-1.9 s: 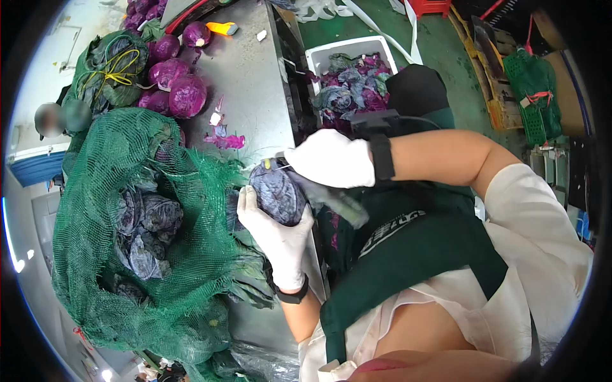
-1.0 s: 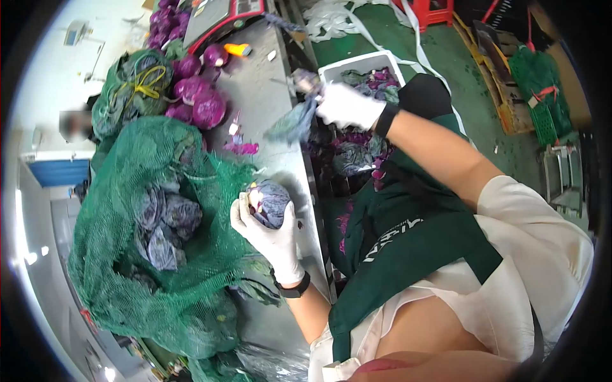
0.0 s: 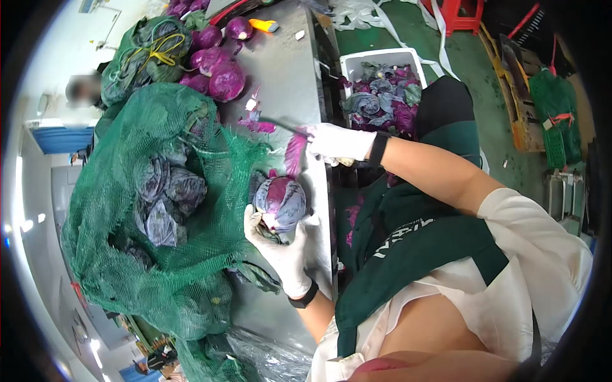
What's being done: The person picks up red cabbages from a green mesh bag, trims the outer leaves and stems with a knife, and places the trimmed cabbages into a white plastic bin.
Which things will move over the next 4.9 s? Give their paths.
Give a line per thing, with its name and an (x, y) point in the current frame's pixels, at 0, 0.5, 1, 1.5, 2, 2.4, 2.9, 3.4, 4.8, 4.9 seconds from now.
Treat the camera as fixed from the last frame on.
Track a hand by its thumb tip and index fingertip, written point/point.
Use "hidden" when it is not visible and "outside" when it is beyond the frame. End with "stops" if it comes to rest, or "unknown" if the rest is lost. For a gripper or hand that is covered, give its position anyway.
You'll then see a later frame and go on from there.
red cabbage: (280, 202) (285, 196) (297, 187) (293, 191) (287, 197) (294, 197) (290, 197) (281, 206) (306, 186) (307, 186)
curved knife: (292, 128) (287, 149) (282, 173) (281, 151) (292, 124) (272, 191) hidden hidden (295, 152) (296, 152)
left hand: (299, 224)/(260, 212) (301, 202)/(260, 201) (322, 187)/(280, 182) (320, 200)/(276, 196) (308, 212)/(260, 203) (316, 199)/(273, 186) (312, 213)/(263, 198) (281, 216)/(251, 204) (333, 191)/(276, 178) (333, 192)/(277, 176)
right hand: (309, 151)/(294, 132) (320, 165)/(288, 141) (311, 172)/(287, 155) (290, 173)/(297, 164) (311, 131)/(311, 125) (304, 194)/(292, 178) (290, 172)/(288, 160) (312, 155)/(306, 152) (300, 170)/(307, 158) (307, 167)/(316, 162)

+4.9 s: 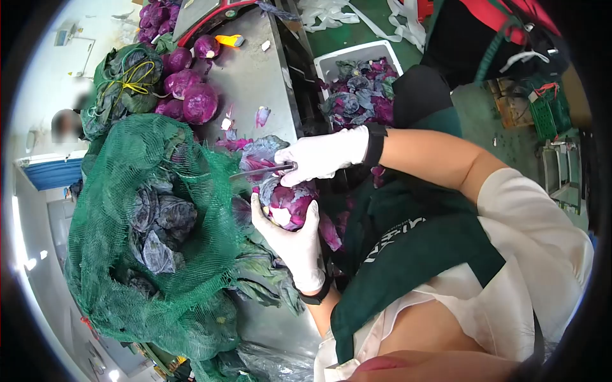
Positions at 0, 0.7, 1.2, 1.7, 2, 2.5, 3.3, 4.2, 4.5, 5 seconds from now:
red cabbage: (288, 202) (273, 205) (282, 198) (293, 192) (297, 190) (273, 205) (269, 207) (290, 186) (284, 203) (287, 193)
curved knife: (273, 169) (269, 207) (279, 178) (287, 152) (274, 177) hidden hidden (257, 172) (286, 117) (269, 192)
left hand: (315, 204)/(256, 196) (298, 202)/(245, 195) (308, 212)/(247, 188) (318, 198)/(265, 183) (320, 195)/(268, 176) (291, 212)/(243, 202) (282, 211)/(240, 203) (314, 192)/(257, 181) (312, 208)/(253, 201) (313, 195)/(253, 186)
right hand: (285, 184)/(295, 176) (296, 207)/(283, 192) (283, 177)/(267, 157) (297, 162)/(290, 154) (293, 183)/(283, 165) (295, 159)/(293, 140) (295, 144)/(293, 133) (294, 163)/(266, 157) (316, 119)/(288, 102) (302, 183)/(266, 168)

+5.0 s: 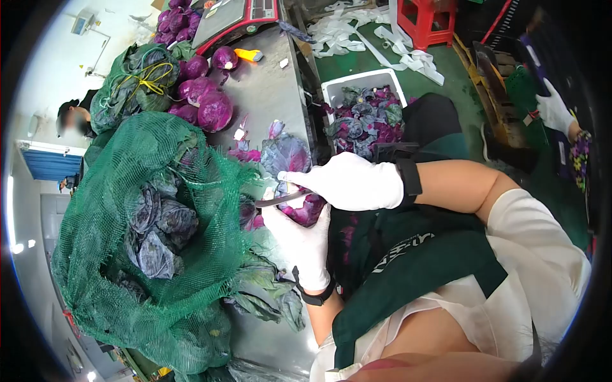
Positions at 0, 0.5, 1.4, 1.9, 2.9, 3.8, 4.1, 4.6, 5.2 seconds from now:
red cabbage: (301, 201) (308, 205) (305, 212) (297, 216) (297, 214) (286, 217) (289, 224) (297, 219) (291, 220)
curved knife: (285, 198) (279, 192) (282, 177) (297, 152) (295, 213) (292, 177) (292, 166) (284, 217) (279, 199)
left hand: (325, 205)/(269, 191) (332, 216)/(277, 192) (334, 229)/(281, 203) (321, 225)/(271, 212) (326, 228)/(273, 201) (312, 230)/(257, 208) (318, 241)/(260, 217) (321, 222)/(271, 203) (324, 237)/(264, 206)
right hand: (319, 191)/(284, 174) (296, 199)/(284, 183) (294, 199)/(305, 190) (322, 157)/(313, 150) (320, 212)/(312, 200) (314, 171)/(317, 171) (307, 176)/(300, 161) (303, 208)/(293, 198) (309, 152)/(305, 140)

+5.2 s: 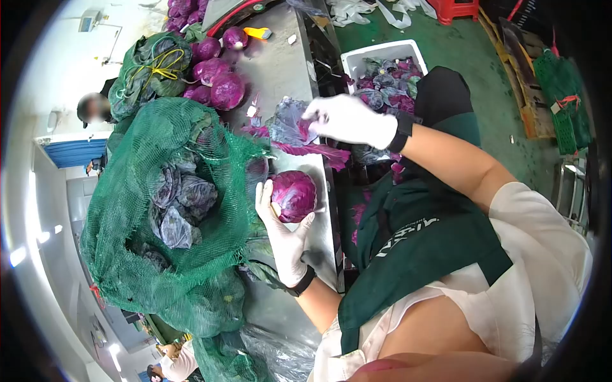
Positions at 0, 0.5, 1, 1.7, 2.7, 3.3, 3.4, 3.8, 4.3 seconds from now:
red cabbage: (292, 196) (299, 191) (270, 211) (282, 186) (289, 172) (299, 175) (299, 173) (285, 169) (284, 170)
curved knife: (281, 175) (277, 161) (316, 102) hidden (355, 129) (292, 152) (302, 158) (336, 114) (325, 192)
left hand: (323, 214)/(267, 183) (328, 202)/(275, 179) (255, 237)/(252, 209) (261, 201)/(282, 167) (291, 181)/(284, 159) (288, 174)/(300, 154) (287, 172)/(301, 152) (265, 179)/(296, 148) (271, 181)/(284, 150)
right hand: (312, 130)/(308, 117) (304, 164)/(294, 162) (330, 118)/(324, 102) (333, 136)/(312, 118) (380, 167)/(379, 157) (331, 167)/(319, 148) (336, 168)/(327, 151) (363, 143)/(348, 120) (360, 190)/(348, 181)

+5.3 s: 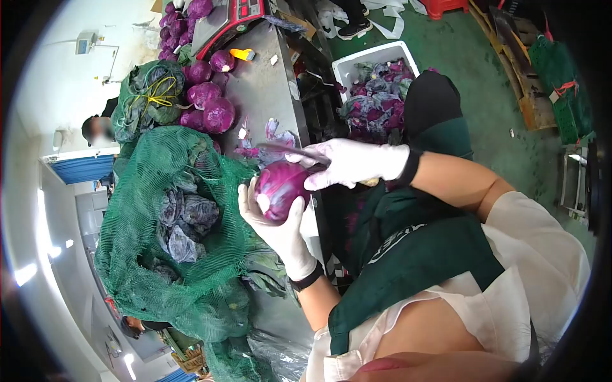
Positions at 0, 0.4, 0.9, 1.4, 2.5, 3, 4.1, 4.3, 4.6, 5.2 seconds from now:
red cabbage: (283, 190) (285, 181) (264, 123) (218, 75) stops
red cabbage: (182, 244) (182, 244) (182, 244) (182, 244) (270, 234) (283, 228) (270, 182) (260, 192) (259, 188) (261, 217)
curved knife: (304, 154) (306, 142) (330, 100) (346, 119) (322, 187) (283, 210) (282, 158) (282, 150) (278, 155) (309, 100)
left hand: (294, 200)/(246, 187) (313, 185)/(253, 172) (237, 117)/(246, 110) (173, 182)/(170, 174) (267, 238)/(243, 223) (288, 231)/(258, 225) (241, 189)/(207, 199) (262, 181)/(234, 178) (269, 178)/(246, 170) (285, 217)/(242, 212)
right hand: (306, 184)/(293, 160) (302, 179)/(285, 152) (329, 127)/(324, 117) (369, 137)/(354, 130) (343, 195)/(327, 187) (305, 207)/(306, 204) (295, 148)/(289, 137) (296, 151)/(290, 139) (295, 156)/(287, 143) (326, 109)/(314, 97)

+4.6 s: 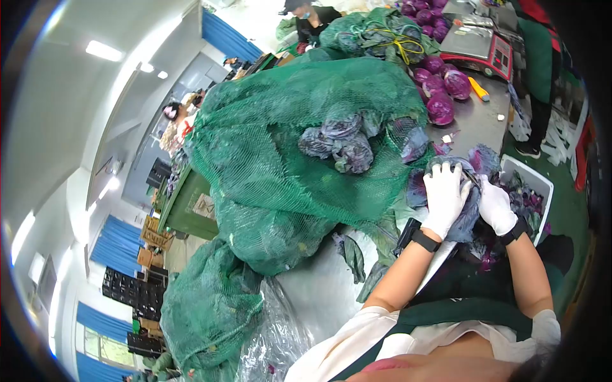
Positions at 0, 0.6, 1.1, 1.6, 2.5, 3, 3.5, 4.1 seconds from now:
red cabbage: (449, 186) (436, 210) (440, 209) (450, 203) (455, 201) (451, 201) (459, 202) (458, 208)
curved knife: (472, 179) (504, 166) (525, 174) (502, 176) (446, 180) (447, 180) (448, 183) (449, 187)
bunch of outer cabbage leaves: hidden (482, 172) (512, 172) hidden hidden hidden hidden hidden
left hand: (466, 187)/(457, 165) (453, 223)/(431, 188) (450, 219)/(427, 189) (457, 215)/(435, 184) (461, 215)/(444, 181) (462, 213)/(439, 181) (465, 220)/(447, 186) (464, 219)/(451, 186)
right hand: (484, 191)/(483, 178) (509, 183)/(507, 167) (527, 184)/(526, 172) (503, 208)/(494, 187) (465, 202)/(458, 184) (464, 204)/(455, 183) (462, 201)/(450, 190) (460, 193)/(460, 193)

